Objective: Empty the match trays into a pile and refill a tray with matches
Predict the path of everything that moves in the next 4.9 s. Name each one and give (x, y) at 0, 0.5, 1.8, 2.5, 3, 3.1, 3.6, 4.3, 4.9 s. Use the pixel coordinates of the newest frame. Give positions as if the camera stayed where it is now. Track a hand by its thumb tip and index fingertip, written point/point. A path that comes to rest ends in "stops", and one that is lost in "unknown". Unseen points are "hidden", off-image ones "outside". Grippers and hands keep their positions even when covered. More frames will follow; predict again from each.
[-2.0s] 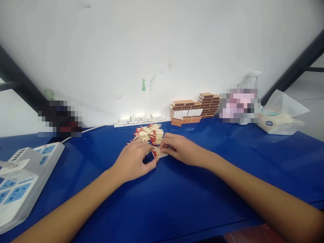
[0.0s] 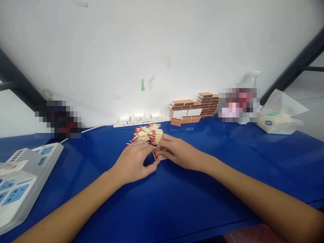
white match tray with matches: (160, 155) (160, 155) (159, 154) (159, 154) (159, 156) (159, 156) (159, 155) (145, 150) (145, 150)
left hand: (158, 159)/(156, 155) (158, 159)/(154, 154) (156, 158)/(153, 155) (157, 158)/(153, 156) (158, 160)/(153, 157) (158, 160)/(153, 157) (157, 158)/(155, 154) (152, 149)/(148, 143) (152, 148)/(148, 142)
right hand: (160, 152)/(160, 154) (161, 151)/(161, 153) (159, 158)/(160, 159) (160, 156)/(160, 159) (162, 159)/(161, 160) (162, 158)/(161, 160) (161, 153)/(161, 154) (171, 148)/(172, 148) (163, 146)/(165, 146)

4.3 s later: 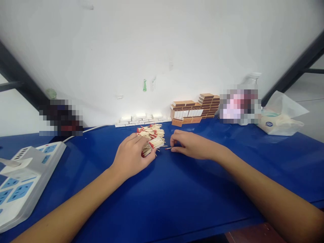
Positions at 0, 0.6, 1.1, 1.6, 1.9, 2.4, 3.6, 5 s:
white match tray with matches: (146, 149) (147, 149) (147, 149) (161, 151) (162, 151) (162, 153) stops
red-tipped matchstick: (168, 148) (163, 147) (166, 141) (162, 143) hidden hidden hidden hidden
left hand: (153, 148)/(150, 143) (153, 148)/(150, 142) (153, 148)/(149, 143) (158, 155)/(155, 151) (158, 156)/(156, 150) (159, 158)/(157, 151) stops
right hand: (172, 148)/(173, 148) (164, 146)/(166, 146) (169, 139)/(171, 141) (165, 143)/(166, 145) (164, 147)/(165, 148) (164, 149)/(165, 151) stops

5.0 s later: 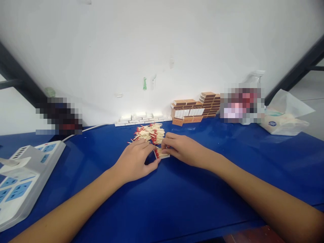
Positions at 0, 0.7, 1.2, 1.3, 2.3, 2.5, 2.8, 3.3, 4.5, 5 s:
white match tray with matches: (162, 154) (162, 154) (162, 154) (162, 154) (162, 154) (162, 154) (162, 154) (142, 143) (146, 150) (146, 150)
left hand: (159, 159)/(155, 153) (159, 159)/(156, 153) (159, 159)/(156, 154) (159, 159)/(156, 154) (159, 159)/(155, 154) (159, 159)/(155, 154) (159, 159)/(154, 155) (148, 143)/(145, 139) (153, 149)/(150, 142) (153, 149)/(150, 144)
right hand: (164, 150)/(164, 152) (165, 150)/(168, 153) (166, 149)/(167, 151) (166, 149)/(167, 152) (165, 150)/(163, 152) (164, 149)/(163, 153) (164, 150)/(162, 154) (166, 143)/(164, 143) (169, 138)/(170, 141) (176, 145)/(175, 147)

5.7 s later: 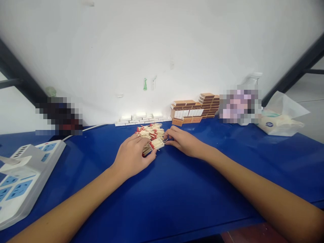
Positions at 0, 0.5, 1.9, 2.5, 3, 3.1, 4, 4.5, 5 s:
white match tray with matches: (147, 149) (147, 149) (161, 152) (162, 152) (160, 151) (161, 151) (161, 152) (162, 154) (160, 152)
left hand: (154, 149)/(151, 144) (154, 150)/(151, 144) (159, 156)/(155, 151) (159, 158)/(156, 151) (158, 155)/(154, 151) (158, 155)/(154, 151) (158, 157)/(156, 152) (159, 159)/(158, 153) (157, 156)/(154, 152)
right hand: (167, 142)/(166, 141) (168, 142)/(170, 144) (164, 147)/(165, 150) (167, 142)/(169, 145) (165, 149)/(165, 152) (164, 148)/(165, 151) (164, 143)/(164, 144) (166, 140)/(167, 142) (164, 149)/(166, 151)

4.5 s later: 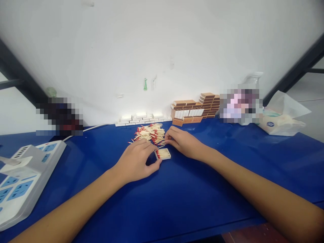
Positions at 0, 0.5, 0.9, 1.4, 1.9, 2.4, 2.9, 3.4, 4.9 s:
right hand: (166, 140)/(167, 142) (165, 149)/(166, 151) (164, 150)/(166, 153) (163, 150)/(166, 153) (164, 150)/(165, 152) (165, 148)/(165, 150) (164, 150)/(164, 151) stops

